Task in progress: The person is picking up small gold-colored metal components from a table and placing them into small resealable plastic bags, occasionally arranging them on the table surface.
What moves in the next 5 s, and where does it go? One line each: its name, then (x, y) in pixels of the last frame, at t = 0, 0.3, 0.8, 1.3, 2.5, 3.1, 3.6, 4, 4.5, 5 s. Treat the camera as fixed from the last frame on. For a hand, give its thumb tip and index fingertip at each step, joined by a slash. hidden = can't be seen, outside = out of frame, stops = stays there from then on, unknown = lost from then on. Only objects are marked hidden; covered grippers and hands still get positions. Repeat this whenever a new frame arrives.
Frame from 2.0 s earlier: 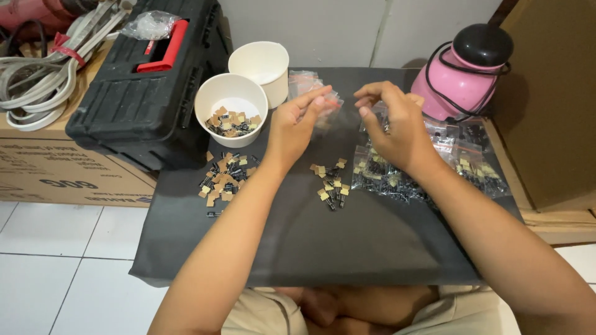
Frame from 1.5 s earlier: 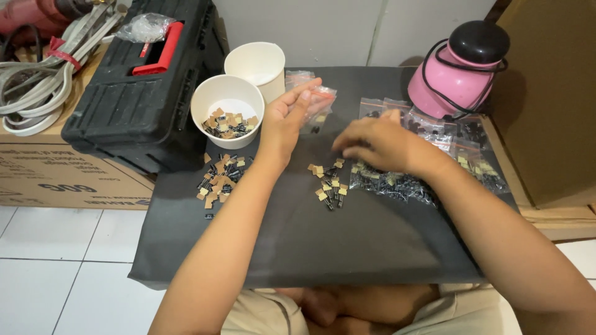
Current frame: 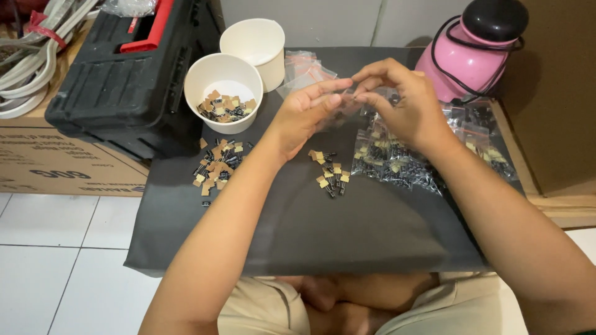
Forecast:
small clear zip bag: (341, 107) (335, 107) (323, 92) (321, 89) (341, 109) (335, 110) (323, 91) (323, 91) (339, 108) (340, 109)
gold-tabbed black component: (323, 159) (323, 159) (323, 159) (326, 160) (350, 95) hidden hidden hidden hidden hidden
gold-tabbed black component: hidden hidden hidden hidden (328, 153) (328, 153) (328, 153) (332, 154) (362, 75) (356, 85)
left hand: (340, 98)/(349, 84) (332, 92)/(342, 77) (320, 79)/(327, 66) (310, 75)/(319, 61) (337, 95)/(349, 82) (334, 94)/(346, 77) (315, 76)/(325, 63) (312, 75)/(325, 63) (333, 90)/(348, 78) (334, 93)/(349, 79)
right hand: (353, 97)/(358, 79) (356, 97)/(346, 77) (365, 88)/(368, 76) (330, 154)/(327, 155) (358, 89)/(359, 84) (348, 103)/(341, 106) (337, 138)/(322, 138) (336, 140)/(340, 145) (372, 72)/(375, 72) (360, 93)/(363, 88)

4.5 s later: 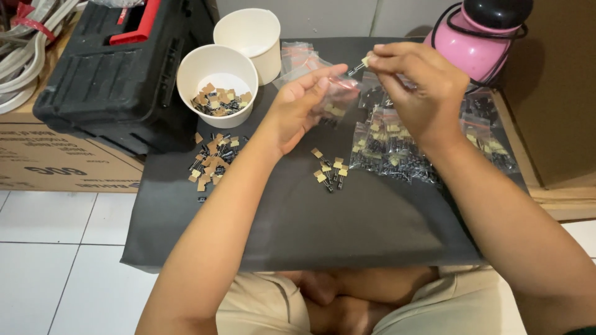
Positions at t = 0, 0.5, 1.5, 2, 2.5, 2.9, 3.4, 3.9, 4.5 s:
small clear zip bag: (337, 100) (338, 101) (335, 106) (322, 81) (322, 81) (324, 85) (339, 100) (339, 103) (335, 98)
gold-tabbed black component: (360, 65) (354, 76) hidden hidden hidden hidden hidden hidden hidden
gold-tabbed black component: (319, 155) (319, 155) (319, 155) (319, 155) (325, 155) (360, 75) (356, 80) hidden hidden
left hand: (330, 82)/(346, 70) (332, 85)/(347, 70) (336, 90)/(347, 71) (310, 68)/(323, 46) (307, 67)/(323, 48) (314, 69)/(326, 53) (334, 88)/(350, 72) (336, 89)/(348, 74) (331, 83)/(345, 65)
right hand: (371, 62)/(374, 62) (358, 85)/(361, 79) (342, 96)/(347, 84) (354, 91)/(353, 72) (326, 150)/(323, 153) (366, 75)/(369, 70) (363, 79)/(360, 74) (348, 91)/(351, 85) (354, 84)/(358, 70)

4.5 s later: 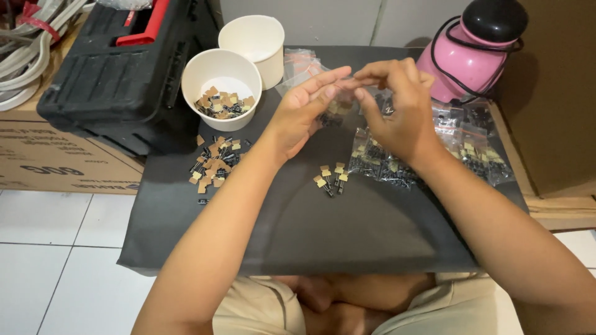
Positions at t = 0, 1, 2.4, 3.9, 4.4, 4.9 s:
small clear zip bag: (339, 104) (330, 93) (325, 84) (345, 109) (337, 101) (335, 101)
gold-tabbed black component: (339, 170) (337, 169) (341, 165) (357, 90) hidden hidden
left hand: (336, 89)/(349, 72) (324, 78)/(337, 62) (312, 73)/(322, 65) (342, 100)/(354, 87) (336, 93)/(343, 72) (335, 91)/(342, 70)
right hand: (358, 90)/(362, 77) (340, 165)/(340, 169) (341, 166)/(341, 170) (358, 91)/(363, 79) (350, 97)/(346, 86) (347, 105)/(346, 76)

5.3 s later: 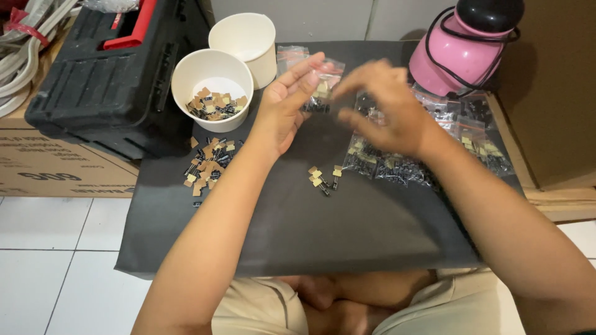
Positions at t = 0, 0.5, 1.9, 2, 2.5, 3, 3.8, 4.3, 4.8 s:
small clear zip bag: (322, 87) (319, 88) (341, 104) (342, 107) (328, 100) (337, 97) (341, 97) (319, 83) (315, 80)
gold-tabbed black component: (337, 175) (335, 175) (353, 93) (348, 93) hidden hidden hidden hidden hidden
left hand: (318, 77)/(323, 57) (325, 98)/(319, 57) (337, 101)/(347, 82) (338, 103)/(347, 82) (330, 92)/(336, 69) (336, 105)/(339, 68) (332, 94)/(343, 80) (319, 91)/(313, 70) (303, 70)/(310, 67)
right hand: (338, 115)/(334, 99) (336, 178)/(337, 178) (360, 82)/(364, 69) (352, 91)/(361, 72) (343, 94)/(343, 75) (349, 90)/(357, 68) (350, 92)/(355, 62) (325, 141)/(318, 137) (324, 176)/(320, 178)

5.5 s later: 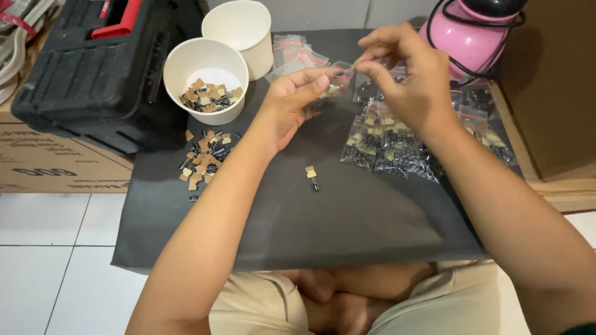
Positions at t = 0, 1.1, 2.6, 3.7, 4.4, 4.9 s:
gold-tabbed black component: (312, 176) (312, 176) (360, 54) hidden hidden hidden
left hand: (328, 81)/(337, 72) (331, 84)/(343, 78) (339, 101)/(338, 74) (331, 81)/(346, 79) (330, 76)/(331, 77) (330, 77)/(326, 84)
right hand: (360, 61)/(365, 43) (347, 76)/(349, 75) (376, 48)/(368, 49) (351, 76)/(346, 76) (351, 73)/(351, 54) (358, 73)/(352, 56)

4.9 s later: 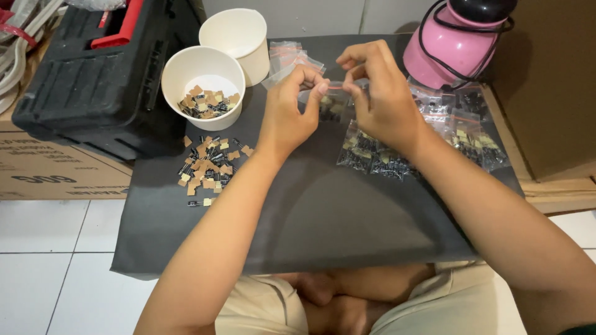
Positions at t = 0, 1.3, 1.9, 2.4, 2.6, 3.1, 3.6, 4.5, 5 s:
small clear zip bag: (334, 101) (417, 96) (423, 134) stops
gold-tabbed black component: (204, 202) (204, 202) (204, 202) (204, 202) (204, 202) (204, 202) (205, 207) (285, 199) (298, 180)
gold-tabbed black component: hidden (240, 181) (240, 181) (240, 181) (240, 181) (240, 181) (243, 175) (296, 183) (314, 181)
left hand: (324, 84)/(320, 90) (380, 108)/(386, 73) (443, 129)/(429, 85) (420, 133)/(410, 97) (397, 151)/(411, 130) (176, 233)/(161, 209) (195, 217)/(188, 220) (282, 213)/(274, 228) (299, 189)/(291, 202)
right hand: (351, 80)/(344, 63) (451, 76)/(464, 32) (491, 115)/(506, 83) (477, 140)/(489, 97) (520, 187)/(516, 129) (265, 225)/(260, 194) (237, 183)/(236, 180) (309, 184)/(308, 155) (321, 185)/(316, 180)

